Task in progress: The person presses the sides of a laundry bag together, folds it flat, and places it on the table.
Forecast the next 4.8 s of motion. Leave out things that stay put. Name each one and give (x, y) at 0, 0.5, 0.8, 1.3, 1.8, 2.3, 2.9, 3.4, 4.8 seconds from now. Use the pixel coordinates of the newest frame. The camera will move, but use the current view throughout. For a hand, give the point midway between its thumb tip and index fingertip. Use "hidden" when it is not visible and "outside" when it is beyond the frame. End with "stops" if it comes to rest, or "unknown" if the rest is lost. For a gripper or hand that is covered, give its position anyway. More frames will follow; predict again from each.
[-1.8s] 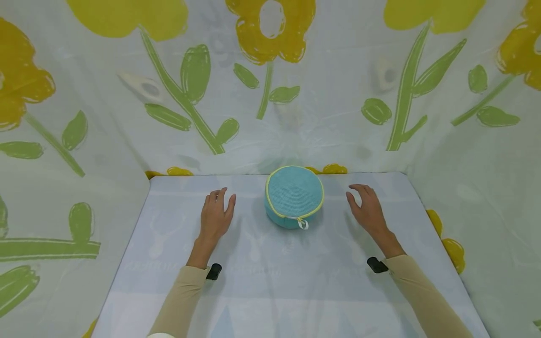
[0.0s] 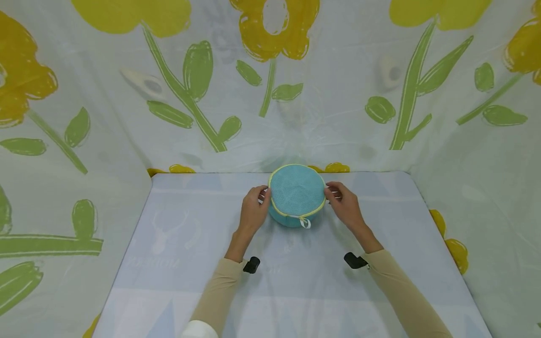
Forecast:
round teal mesh laundry bag with yellow trim: (297, 194) (297, 195) (297, 196) (297, 202) (295, 211) (295, 220) (294, 230) (294, 234) (292, 236)
left hand: (267, 189) (270, 192) (270, 195) (270, 201) (268, 208) (268, 217) (265, 225) (265, 227) (265, 231)
right hand: (324, 188) (321, 189) (321, 191) (322, 196) (321, 203) (322, 213) (321, 223) (319, 226) (316, 230)

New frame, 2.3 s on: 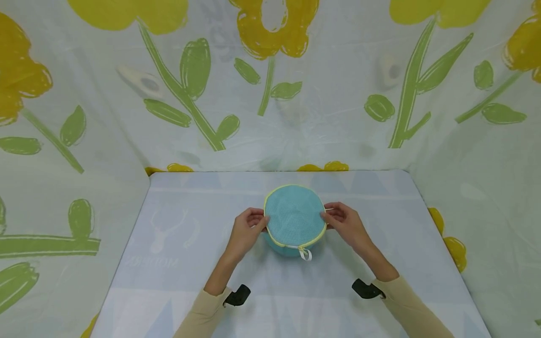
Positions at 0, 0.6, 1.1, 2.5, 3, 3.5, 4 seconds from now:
round teal mesh laundry bag with yellow trim: (294, 219) (293, 229) (293, 233) (291, 235) stops
left hand: (267, 217) (264, 224) (264, 226) (264, 230) stops
right hand: (321, 212) (320, 222) (318, 225) (315, 229) stops

